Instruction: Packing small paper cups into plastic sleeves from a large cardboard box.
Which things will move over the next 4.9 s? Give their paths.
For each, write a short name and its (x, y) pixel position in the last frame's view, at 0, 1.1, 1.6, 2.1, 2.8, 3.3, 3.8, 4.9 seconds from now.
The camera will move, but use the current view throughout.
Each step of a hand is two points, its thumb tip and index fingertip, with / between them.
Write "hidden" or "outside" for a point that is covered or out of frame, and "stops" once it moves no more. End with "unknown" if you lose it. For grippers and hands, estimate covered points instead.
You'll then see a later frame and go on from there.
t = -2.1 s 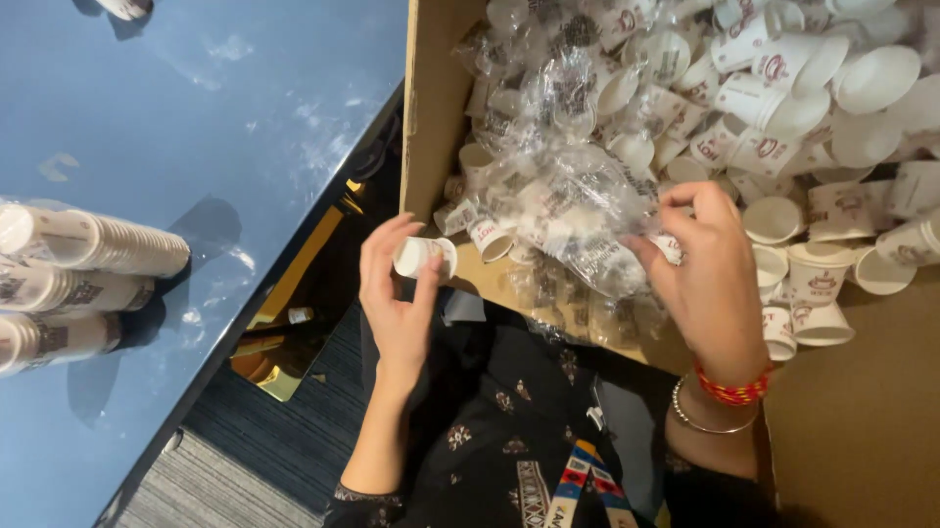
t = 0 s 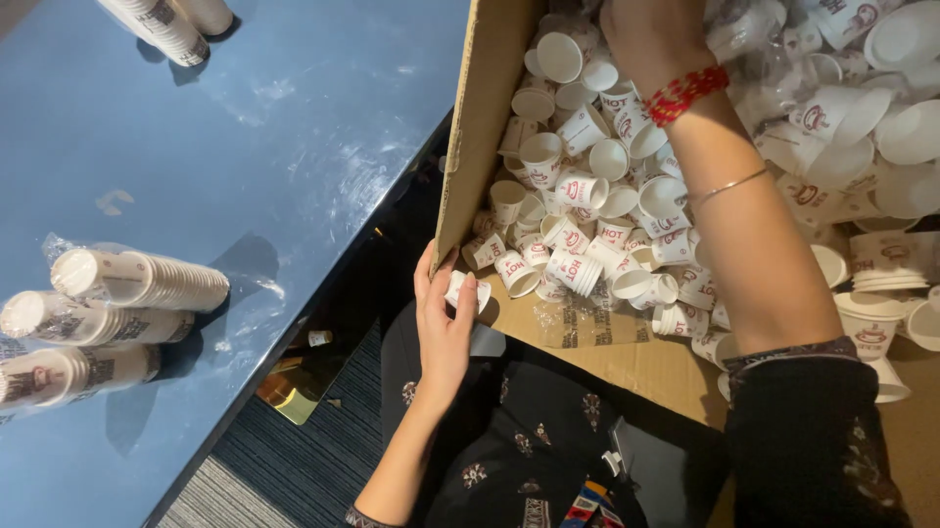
growing stack of small paper cups: (467, 292) (472, 297) (507, 285) (556, 265) (572, 261) (580, 281) (585, 283) (535, 272)
small white printed paper cup: hidden hidden (573, 161) (721, 245) (755, 257) (631, 291) (608, 287) hidden
small white printed paper cup: (574, 271) (574, 271) (574, 271) (574, 271) (574, 271) (574, 271) (574, 271) (686, 236)
left hand: (471, 281)/(457, 253) (474, 284)/(463, 260) (517, 301)/(494, 269) (553, 265)/(553, 233) (559, 258)/(569, 234) (574, 285)/(566, 248) (553, 276)/(576, 259) (539, 271)/(526, 244)

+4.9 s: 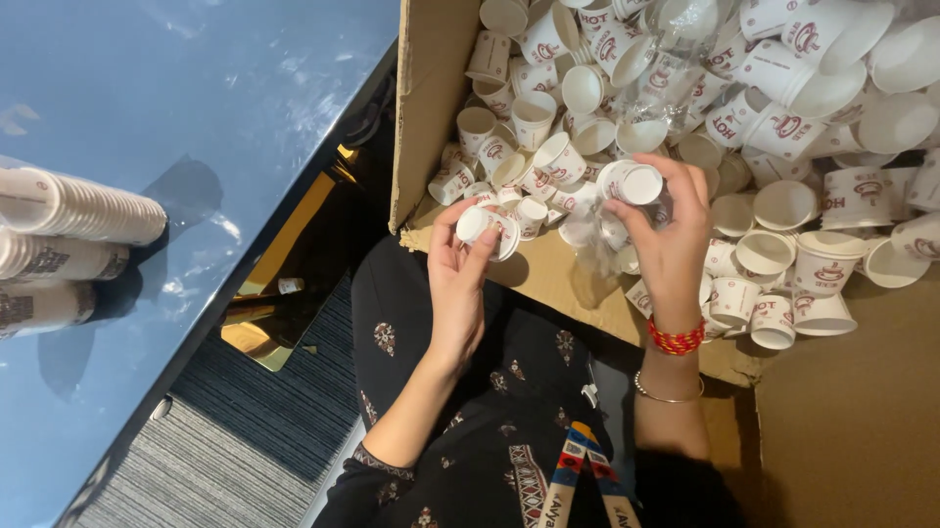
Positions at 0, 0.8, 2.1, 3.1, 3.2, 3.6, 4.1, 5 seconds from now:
growing stack of small paper cups: (486, 232) (490, 234) (503, 236) (539, 254) (538, 254) (549, 255) (504, 224) (501, 226)
small white printed paper cup: (629, 182) (617, 220) (586, 245) hidden hidden hidden hidden hidden
small white printed paper cup: hidden hidden hidden (620, 223) (628, 234) (587, 254) hidden hidden
small white printed paper cup: hidden hidden hidden (574, 251) (574, 251) (573, 248) (571, 244) (609, 240)
left hand: (490, 230)/(476, 202) (493, 236)/(474, 202) (527, 255)/(495, 198) (533, 281)/(543, 229) (531, 278)/(544, 227) (550, 278)/(542, 231) (497, 245)/(481, 196) (491, 244)/(483, 211)
right hand: (612, 202)/(643, 160) (599, 229)/(627, 189) (587, 256)/(596, 217) (619, 240)/(650, 203) (624, 247)/(652, 209) (588, 271)/(605, 232) (565, 255)/(611, 221) (610, 258)/(687, 213)

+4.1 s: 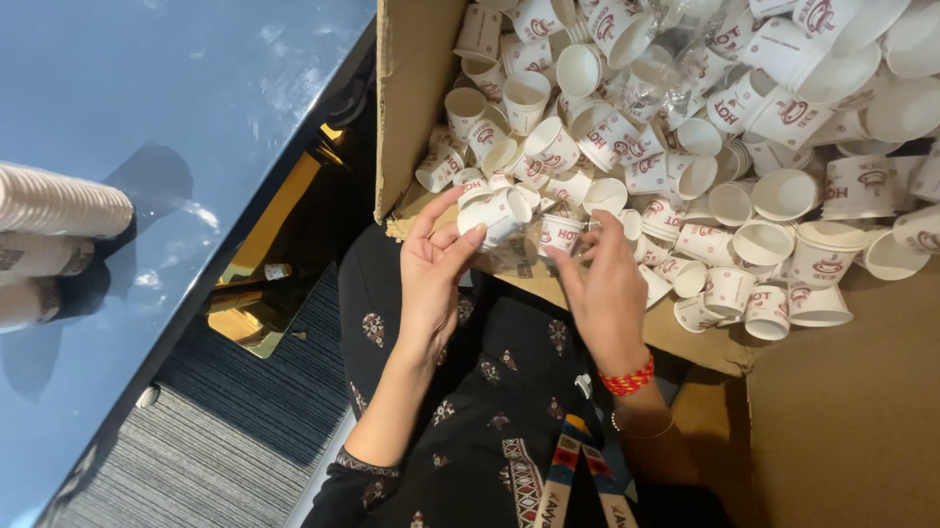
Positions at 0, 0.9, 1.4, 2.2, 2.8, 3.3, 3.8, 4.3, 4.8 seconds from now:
growing stack of small paper cups: (493, 216) (490, 217) (521, 240) (556, 257) (537, 245) (556, 249) (544, 245) (550, 250) (539, 242)
small white printed paper cup: (561, 236) (599, 233) (600, 228) (575, 253) hidden hidden hidden hidden hidden
small white printed paper cup: hidden hidden hidden hidden (648, 268) (577, 242) hidden hidden hidden
small white printed paper cup: hidden hidden hidden hidden (628, 232) (628, 232) (622, 238) (572, 244) hidden
left hand: (485, 237)/(470, 187) (480, 236)/(472, 202) (506, 256)/(500, 216) (533, 269)/(529, 226) (523, 262)/(517, 226) (538, 269)/(533, 232) (523, 260)/(515, 229) (532, 269)/(525, 234) (518, 260)/(511, 229)
right hand: (555, 247)/(601, 213) (600, 251)/(676, 205) (620, 236)/(680, 186) (594, 267)/(608, 224) (632, 279)/(656, 247) (578, 260)/(597, 245) (610, 245)/(636, 213) (568, 254)/(591, 224) (598, 229)/(626, 196)

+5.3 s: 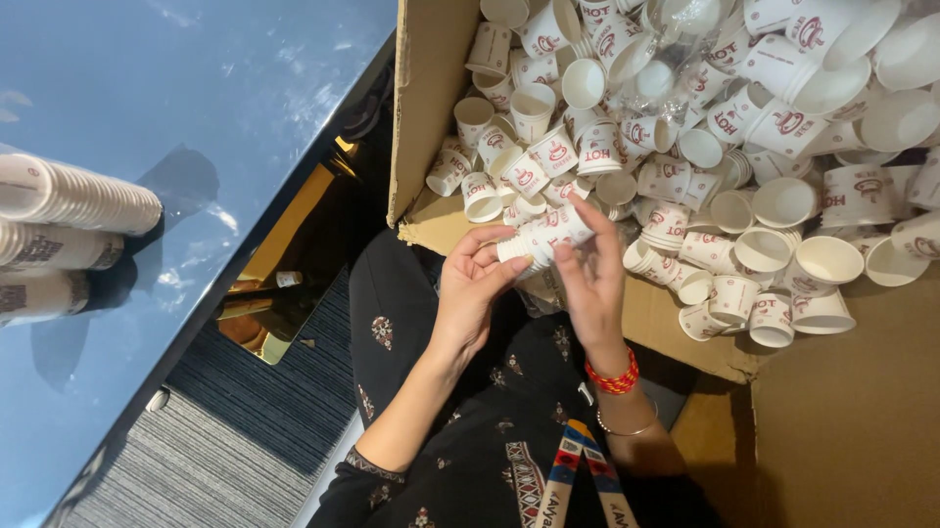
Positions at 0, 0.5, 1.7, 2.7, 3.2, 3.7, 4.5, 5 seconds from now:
growing stack of small paper cups: (538, 242) (529, 234) (522, 238) (514, 237) (518, 247) (508, 248) (469, 229) (486, 244)
small white printed paper cup: (598, 150) (594, 156) (613, 210) (523, 228) hidden hidden hidden hidden
small white printed paper cup: hidden hidden hidden hidden (620, 199) (540, 233) hidden hidden
left hand: (522, 262)/(514, 230) (510, 256)/(500, 227) (500, 260)/(491, 232) (492, 263)/(483, 233) (496, 267)/(487, 239) (491, 270)/(480, 243) (450, 257)/(435, 231) (465, 268)/(452, 240)
right hand: (562, 246)/(583, 198) (579, 189)/(615, 161) (628, 221)/(648, 189) (557, 236)/(562, 198) (607, 204)/(653, 169) (554, 227)/(555, 191) (524, 204)/(538, 178) (544, 202)/(556, 200)

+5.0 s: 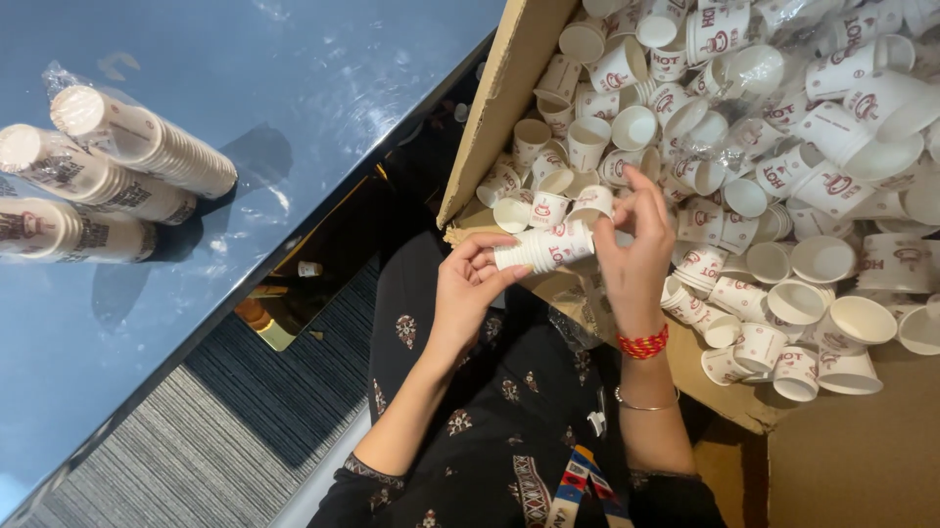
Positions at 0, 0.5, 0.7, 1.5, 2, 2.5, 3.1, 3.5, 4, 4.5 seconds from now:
growing stack of small paper cups: (543, 248) (546, 240) (566, 243) (574, 252) (597, 281) (573, 276) (558, 270) (593, 279) (573, 271) (567, 266)
small white printed paper cup: (592, 205) (582, 223) (589, 231) hidden hidden hidden hidden hidden hidden hidden
small white printed paper cup: hidden hidden (636, 225) (626, 228) (644, 217) (584, 245) hidden hidden hidden hidden
small white printed paper cup: hidden hidden hidden hidden hidden (681, 263) (666, 253) (619, 261) hidden hidden
left hand: (520, 268)/(510, 239) (531, 265)/(519, 236) (547, 270)/(539, 230) (602, 291)/(578, 225) (617, 322)/(607, 264) (583, 254)/(588, 230) (560, 252)/(575, 259) (612, 294)/(602, 262) (584, 260)/(587, 254) (574, 253)/(579, 249)
right hand: (608, 215)/(622, 214) (571, 258)/(597, 213) (550, 269)/(596, 222) (634, 231)/(646, 208) (651, 234)/(645, 185) (601, 264)/(605, 223) (659, 272)/(672, 230) (619, 273)/(633, 246) (689, 293)/(738, 259) (697, 265)/(744, 252)

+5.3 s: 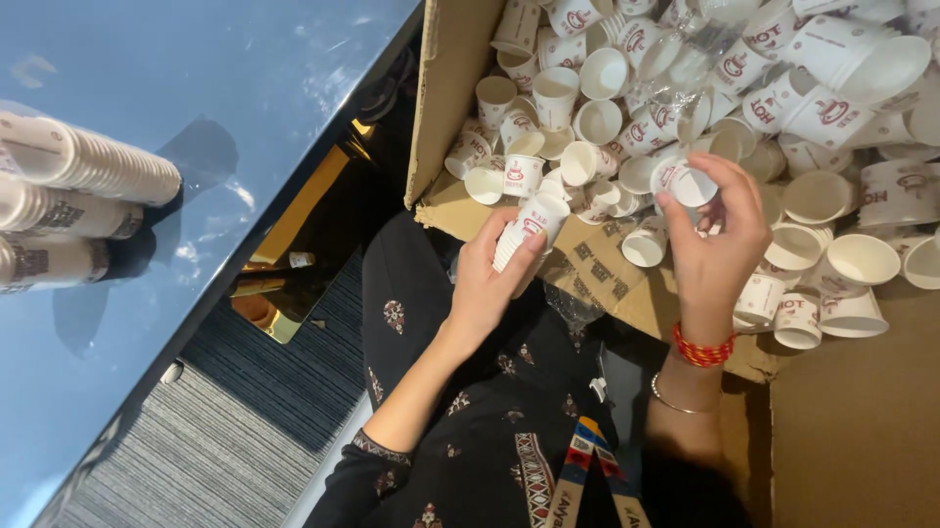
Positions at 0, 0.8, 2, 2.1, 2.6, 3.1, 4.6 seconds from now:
growing stack of small paper cups: (529, 242) (501, 247) (505, 240) (505, 243) (558, 261) (521, 240) (518, 247)
small white printed paper cup: hidden (580, 190) (652, 198) (646, 208) (646, 221) (531, 198) hidden
left hand: (538, 236)/(533, 221) (507, 237)/(513, 224) (510, 227)/(515, 214) (512, 229)/(517, 216) (561, 271)/(562, 242) (524, 229)/(540, 224) (529, 265)/(513, 222)
right hand: (661, 196)/(693, 157) (591, 215)/(592, 167) (687, 197)/(689, 189) (654, 196)/(680, 186) (676, 208)/(674, 195) (627, 192)/(616, 174) (617, 196)/(623, 153)

